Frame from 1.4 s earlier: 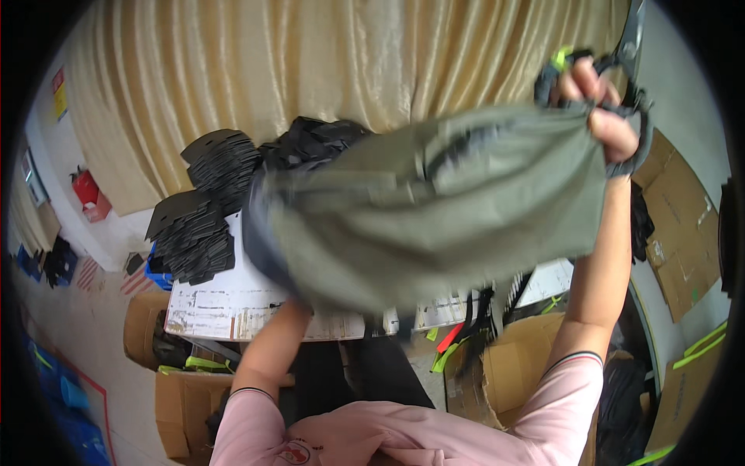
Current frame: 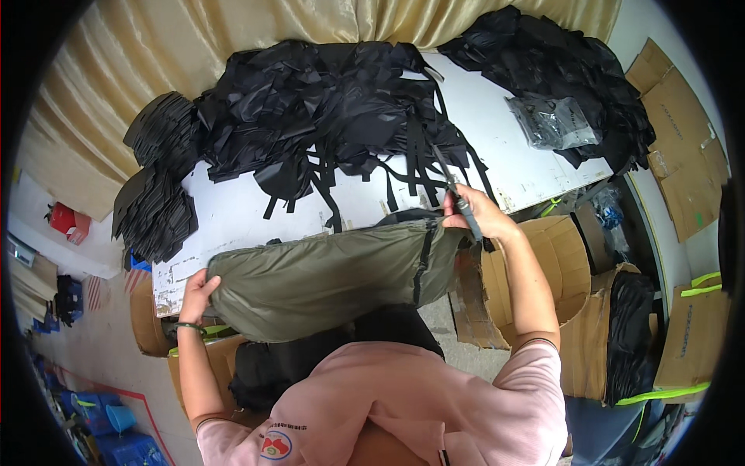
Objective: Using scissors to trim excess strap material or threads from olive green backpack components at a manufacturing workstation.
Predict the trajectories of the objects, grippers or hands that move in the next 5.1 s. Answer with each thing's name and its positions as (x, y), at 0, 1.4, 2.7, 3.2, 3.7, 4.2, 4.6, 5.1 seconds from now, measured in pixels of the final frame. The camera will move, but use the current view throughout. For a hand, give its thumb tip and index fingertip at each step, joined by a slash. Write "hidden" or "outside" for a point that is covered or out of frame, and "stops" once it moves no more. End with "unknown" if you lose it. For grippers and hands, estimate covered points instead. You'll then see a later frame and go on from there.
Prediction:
olive green backpack component: (332, 277) (336, 289) (338, 288) (338, 292) stops
large scissors with wrapped handles: (456, 196) (464, 236) (468, 244) (431, 250) (437, 233) (444, 224) (462, 241) (460, 241)
left hand: (219, 279)/(219, 271) (415, 255)/(420, 248) (417, 254)/(422, 249) (411, 242)/(418, 239) (417, 255)/(421, 246) (416, 251)/(421, 248) (413, 248)/(419, 245) (410, 249)/(417, 246)
right hand: (447, 227)/(449, 209) (489, 250)/(490, 228) (490, 255)/(491, 238) (434, 257)/(434, 242) (435, 247)/(436, 233) (431, 242)/(439, 231) (480, 239)/(488, 228) (478, 238)/(485, 232)

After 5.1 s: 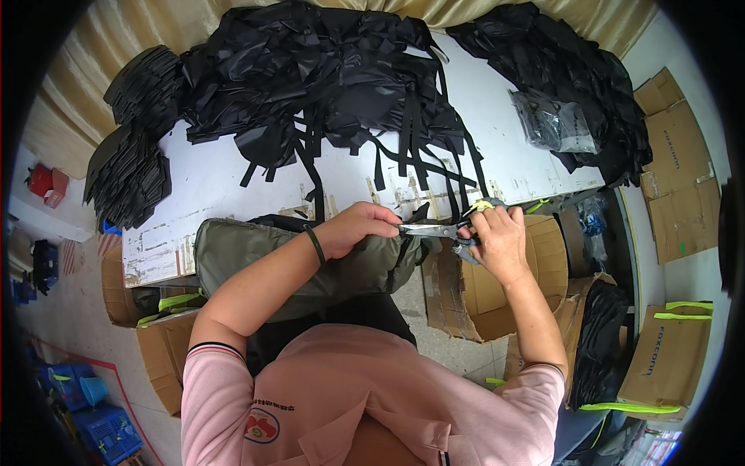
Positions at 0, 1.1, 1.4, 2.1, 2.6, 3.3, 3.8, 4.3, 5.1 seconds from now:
olive green backpack component: (314, 277) (316, 277) (316, 278) (283, 258) (280, 260) (327, 278) (312, 270) (310, 269) (272, 286)
large scissors with wrapped handles: (449, 231) (449, 234) (453, 233) (436, 226) (422, 238) (521, 227) (445, 209) (446, 194) (300, 233)
left hand: (394, 233)/(402, 231) (393, 230)/(401, 230) (393, 231)/(400, 230) (397, 236)/(400, 233) (401, 241)/(404, 237) (387, 237)/(394, 237) (335, 241)/(335, 233) (265, 248)/(261, 232) (253, 264)/(244, 249)
right hand: (468, 229)/(478, 224) (466, 230)/(476, 230) (467, 231)/(476, 229) (414, 239)/(421, 230) (423, 240)/(428, 231) (497, 224)/(507, 220) (423, 230)/(431, 222) (425, 222)/(435, 213) (324, 260)/(325, 220)

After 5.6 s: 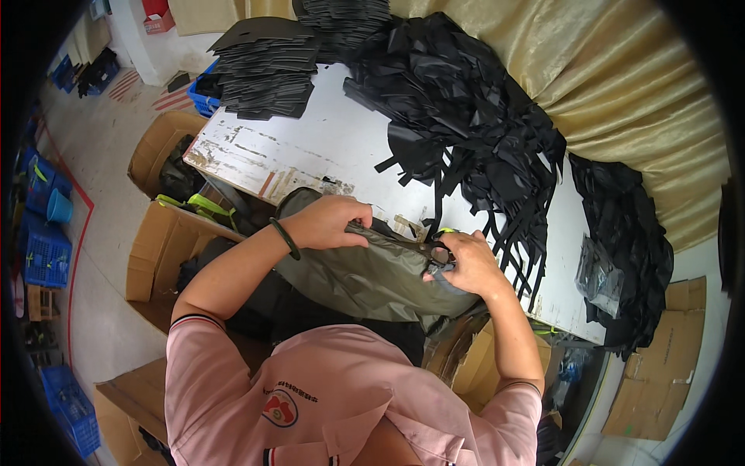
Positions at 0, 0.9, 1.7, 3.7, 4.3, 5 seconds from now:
olive green backpack component: (367, 270) (365, 272) (360, 270) (522, 164) (390, 281) (409, 293)
large scissors with wrapped handles: (424, 249) (414, 246) (406, 244) hidden (441, 354) (492, 311)
left hand: (365, 244)/(363, 226) (364, 246)/(370, 217) (366, 248)/(379, 213) (332, 164)/(331, 147) (436, 253)/(447, 232) (459, 284)/(470, 278)
right hand: (429, 280)/(447, 253) (418, 274)/(437, 252) (411, 271)/(432, 249) unknown

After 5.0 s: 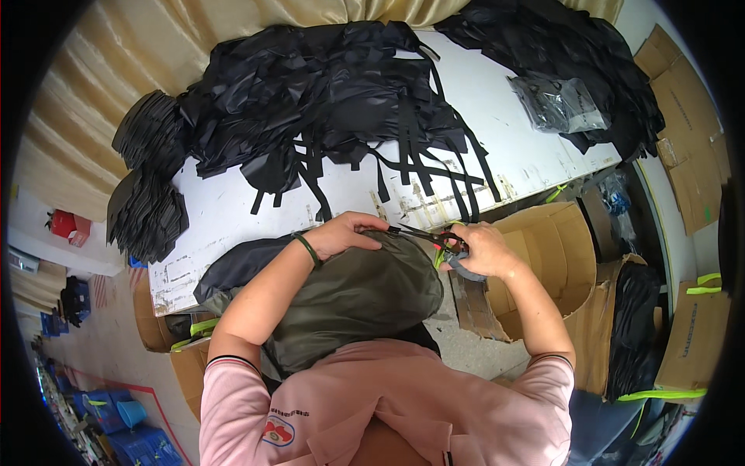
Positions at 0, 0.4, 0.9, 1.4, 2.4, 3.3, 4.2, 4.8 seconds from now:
olive green backpack component: (338, 291) (335, 294) (335, 297) (332, 295) (323, 302) (323, 307) stops
large scissors with wrapped handles: (441, 240) (438, 248) (435, 248) (422, 231) (437, 213) (390, 234) (386, 235) (382, 237)
left hand: (378, 248)/(389, 230) (380, 250)/(392, 234) (379, 250)/(393, 236) (388, 250)/(400, 235) (339, 268)/(334, 260) (340, 278)/(334, 271) (342, 276)/(338, 267) (343, 275)/(342, 264)
right hand: (447, 268)/(459, 240) (445, 278)/(445, 244) (441, 276)/(450, 250) (415, 257)/(427, 237) (425, 236)/(432, 230) (419, 251)/(411, 221) (413, 243)/(402, 222) (410, 245)/(394, 222)

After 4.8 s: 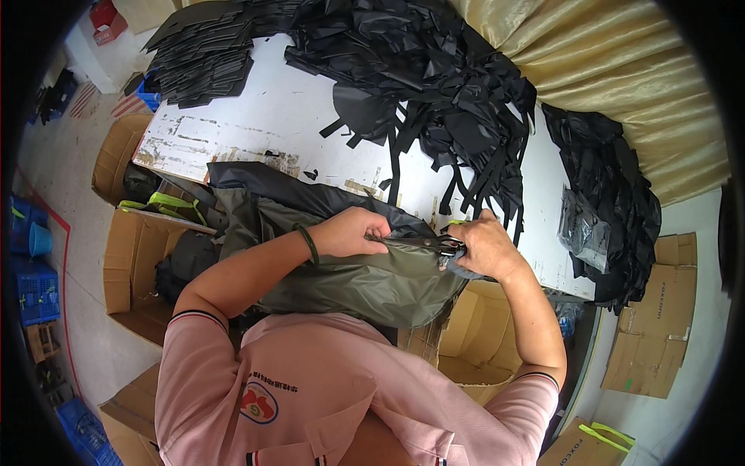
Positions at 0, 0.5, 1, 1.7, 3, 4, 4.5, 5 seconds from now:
olive green backpack component: (343, 270) (343, 271) (337, 254) (321, 249) (322, 263) (311, 271) (289, 270) (86, 174)
large scissors with wrapped handles: (435, 243) (433, 245) (449, 240) (462, 232) (430, 211) (315, 216) (327, 198) (473, 179)
left hand: (385, 253)/(385, 241) (385, 253)/(382, 241) (298, 227)/(298, 216) (271, 203)/(271, 193) (275, 219)/(278, 211) (273, 222)/(277, 213) (235, 210)/(238, 203) unknown
right hand: (454, 265)/(455, 239) (457, 262)/(455, 245) (457, 256)/(457, 244) (462, 244)/(469, 237) (432, 228)/(442, 216) (343, 229)/(342, 208) (349, 217)/(357, 199) (455, 188)/(471, 191)

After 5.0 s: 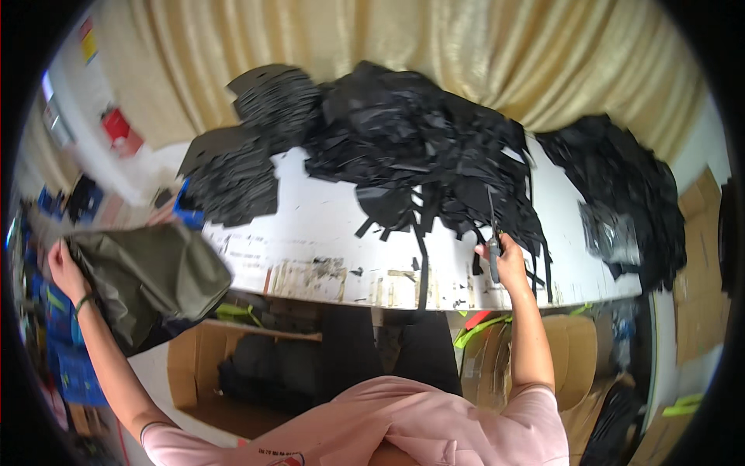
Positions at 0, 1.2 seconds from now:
large scissors with wrapped handles: (494, 239) (586, 273)
left hand: (67, 240)/(66, 239) (329, 185)/(330, 171)
right hand: (481, 251)/(495, 248) (562, 232)/(567, 223)

